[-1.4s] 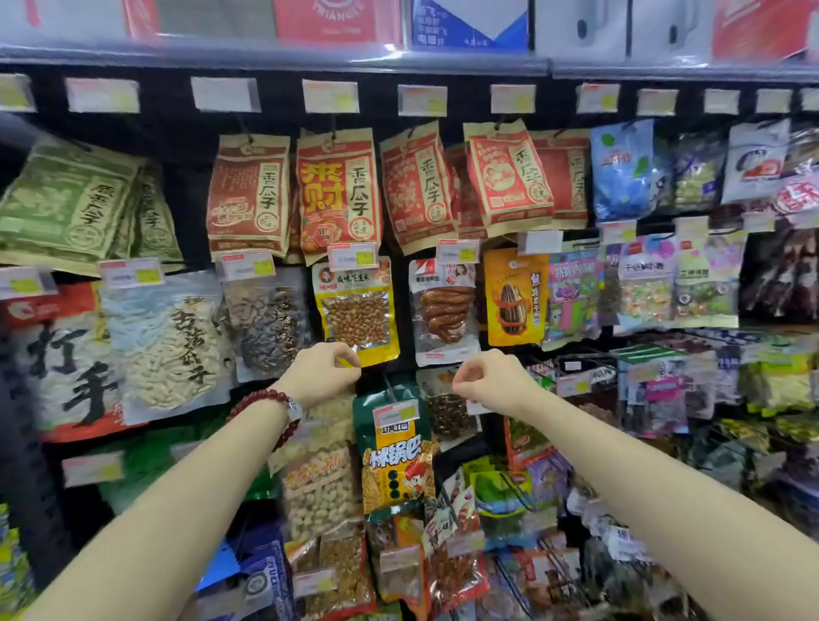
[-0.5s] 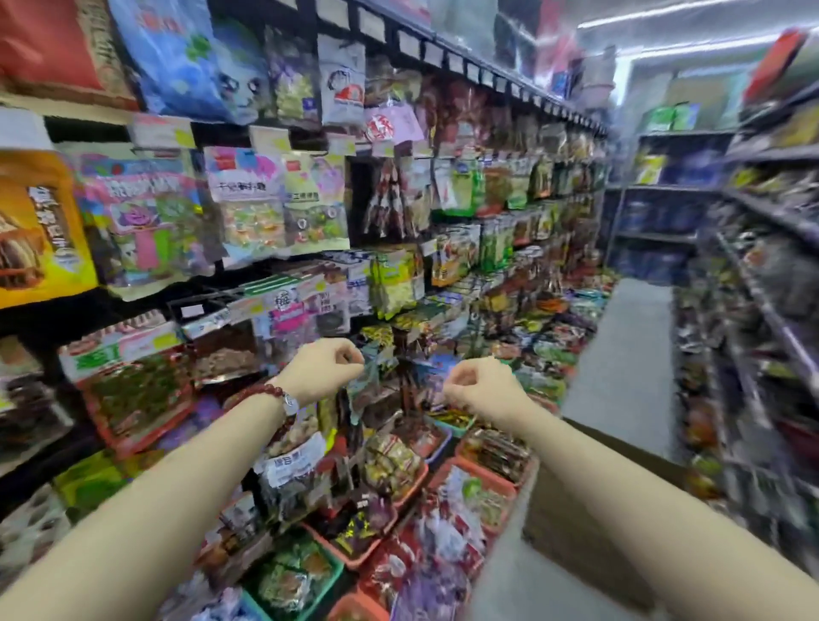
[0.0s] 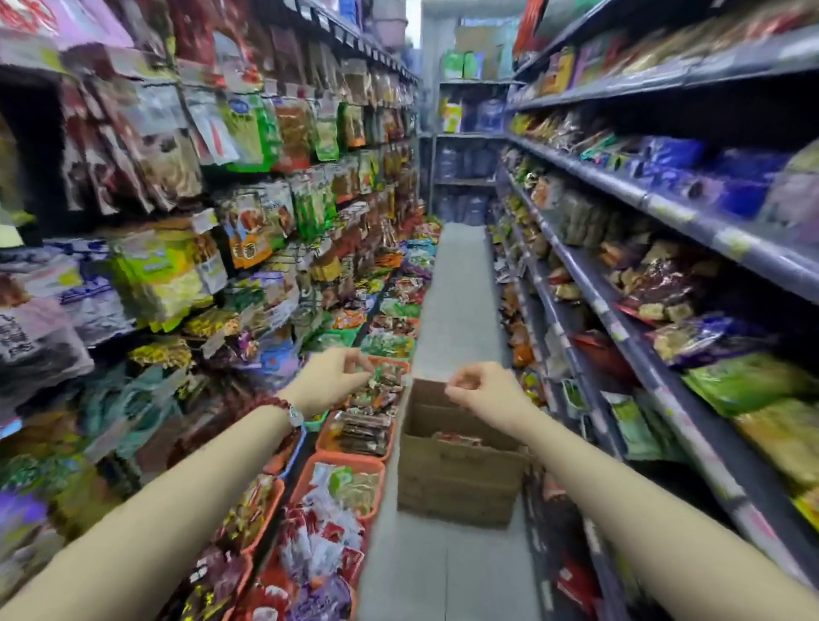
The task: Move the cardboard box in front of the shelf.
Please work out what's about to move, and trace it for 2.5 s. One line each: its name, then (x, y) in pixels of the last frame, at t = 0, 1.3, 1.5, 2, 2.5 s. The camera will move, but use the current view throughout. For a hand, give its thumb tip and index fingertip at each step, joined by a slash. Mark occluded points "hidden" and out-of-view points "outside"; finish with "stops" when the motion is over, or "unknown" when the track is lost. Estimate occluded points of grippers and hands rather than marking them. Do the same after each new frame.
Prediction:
open cardboard box: (461, 455) (461, 455) (459, 455) (460, 485) (457, 464)
left hand: (370, 371)/(371, 374) (438, 343)/(437, 345) (432, 368)/(424, 367) (411, 409)/(404, 407) (401, 385)/(393, 388)
right hand: (448, 390)/(449, 397) (508, 363)/(510, 365) (506, 389)/(510, 387) (513, 426)/(524, 413) (517, 393)/(522, 386)

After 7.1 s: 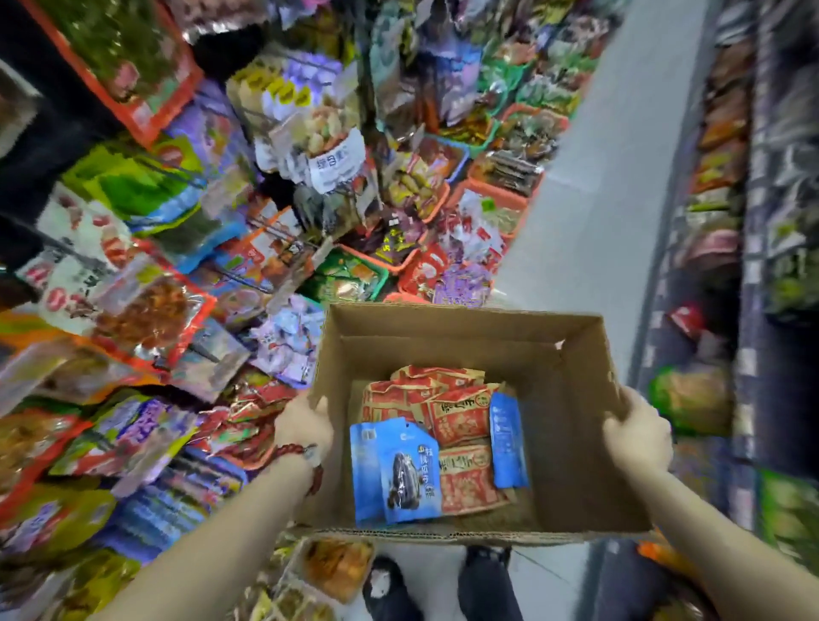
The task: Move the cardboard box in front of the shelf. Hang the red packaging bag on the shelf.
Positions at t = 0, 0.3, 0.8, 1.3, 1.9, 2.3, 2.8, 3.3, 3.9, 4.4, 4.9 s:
open cardboard box: (467, 423) (537, 439) (546, 441) (534, 447) (528, 441) (528, 441) (528, 441) (528, 441) (528, 441) (528, 441) hidden
red sunflower seed bag: (461, 416) (461, 416) (461, 416) (461, 416) (461, 416) (461, 416) (461, 416) (554, 413) (596, 388) (725, 318) (686, 63)
left hand: (323, 399)/(313, 411) (436, 374)/(420, 370) (499, 367)/(488, 367) (501, 370)/(490, 375) (528, 372)/(517, 361) (546, 398)/(543, 397) (531, 395)/(525, 401) (520, 391)/(516, 392) (565, 389)/(544, 379) (638, 330)/(610, 321) (711, 70)/(643, 54)
right hand: (612, 422)/(614, 394) (692, 453)/(701, 427) (692, 454)/(701, 439) (660, 463)/(672, 452) (657, 449)/(674, 435) (618, 432)/(625, 417) (549, 417)/(555, 403) (548, 428)/(546, 415) (595, 402)/(596, 400) (674, 332)/(671, 329) (720, 48)/(739, 3)

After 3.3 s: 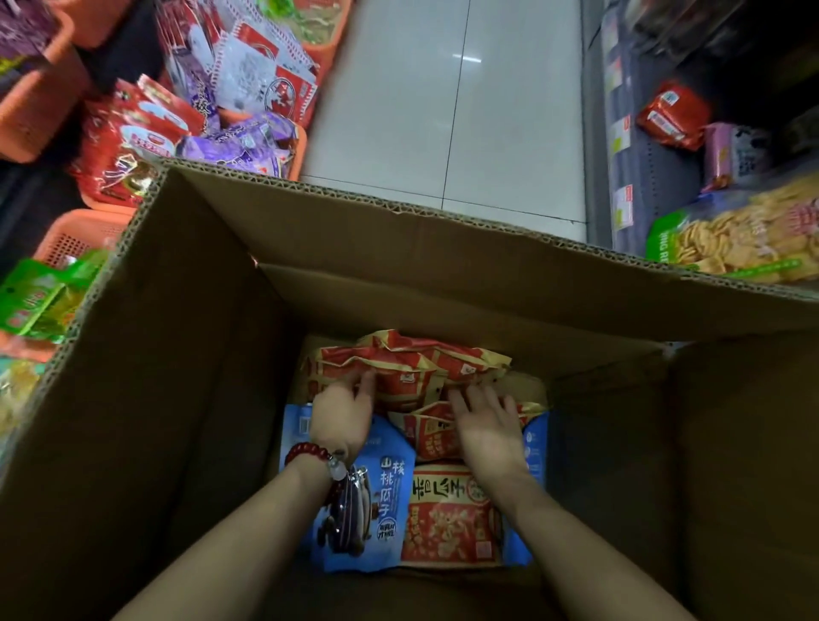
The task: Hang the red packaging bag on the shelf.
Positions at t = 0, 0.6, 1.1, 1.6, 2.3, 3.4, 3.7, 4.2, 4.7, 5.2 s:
red sunflower seed bag: (448, 429) (471, 375) outside hidden hidden hidden hidden hidden hidden hidden
left hand: (370, 365)/(370, 366) (434, 382)/(361, 344) unknown
right hand: (461, 422)/(453, 390) (574, 383)/(579, 378) unknown

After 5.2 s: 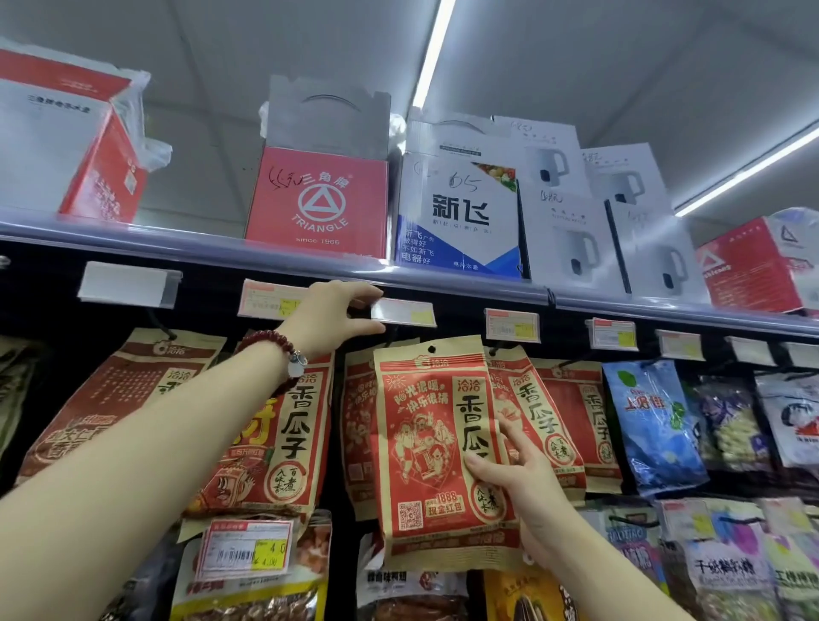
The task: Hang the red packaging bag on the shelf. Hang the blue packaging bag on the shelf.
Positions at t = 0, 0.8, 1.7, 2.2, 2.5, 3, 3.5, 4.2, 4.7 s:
red sunflower seed bag: (444, 451) (399, 426) (384, 429) stops
left hand: (384, 324)/(382, 289) (390, 289)/(387, 303) (388, 320)/(382, 291) (407, 449)/(419, 433) outside unknown
right hand: (459, 464)/(474, 415) (413, 427)/(424, 394) (400, 438)/(417, 413) (474, 535)/(486, 499) outside unknown

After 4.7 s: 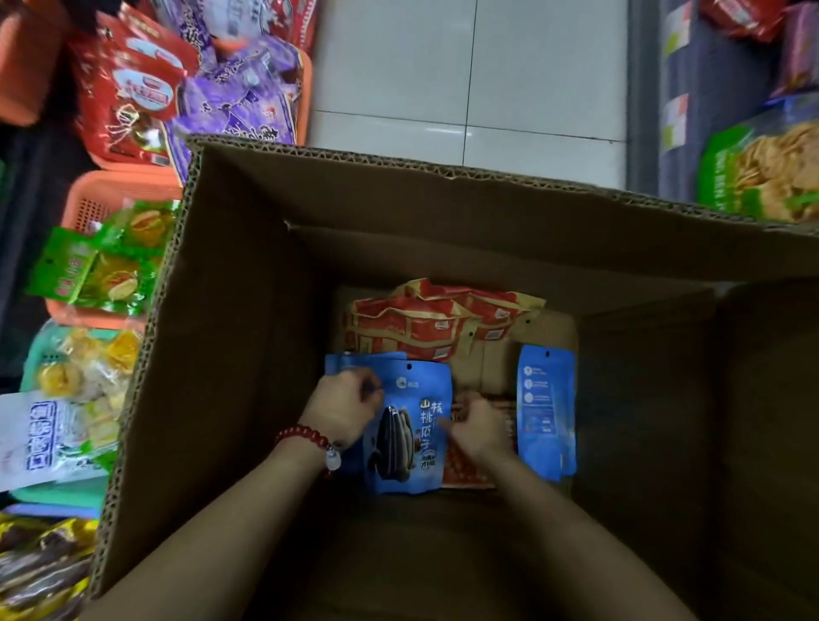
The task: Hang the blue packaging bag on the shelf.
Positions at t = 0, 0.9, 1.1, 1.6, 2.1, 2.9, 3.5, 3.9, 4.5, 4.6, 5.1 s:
left hand: (379, 385)/(379, 381) (365, 407)/(366, 407) (369, 408)/(371, 405) unknown
right hand: (439, 418)/(453, 403) (402, 431)/(402, 416) (433, 405)/(430, 398) unknown

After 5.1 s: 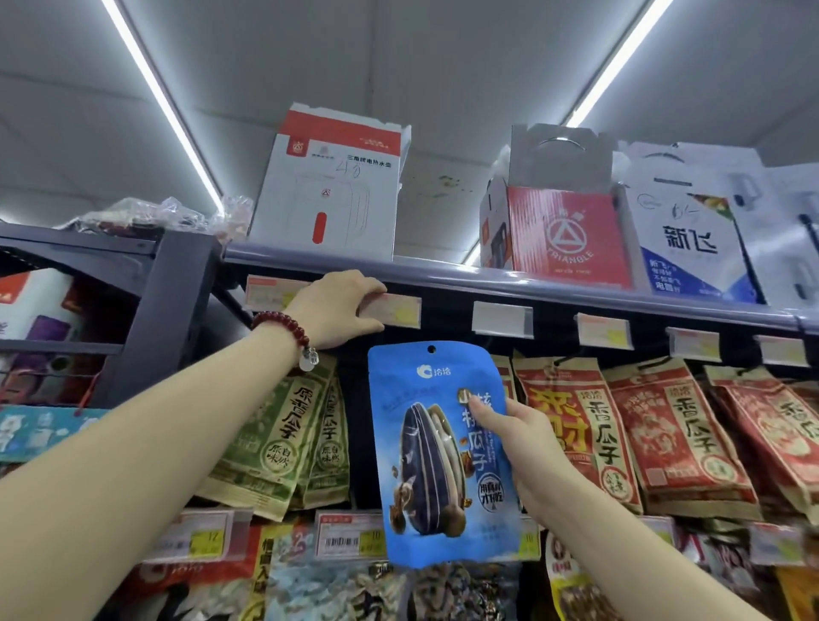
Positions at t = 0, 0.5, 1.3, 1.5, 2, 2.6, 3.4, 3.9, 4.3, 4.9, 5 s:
blue sunflower seed bag: (443, 453) (414, 418) (383, 418) (377, 417) (381, 417) (372, 434) hidden hidden hidden hidden hidden
left hand: (388, 322)/(386, 284) (388, 292)/(383, 287) (385, 303)/(375, 290) (384, 310)/(375, 284) (368, 332)/(374, 285) (539, 590)/(540, 557) unknown
right hand: (468, 399)/(455, 406) (436, 370)/(429, 375) (401, 378)/(398, 385) (396, 382)/(394, 390) (404, 405)/(412, 399) (560, 583)/(561, 578) unknown

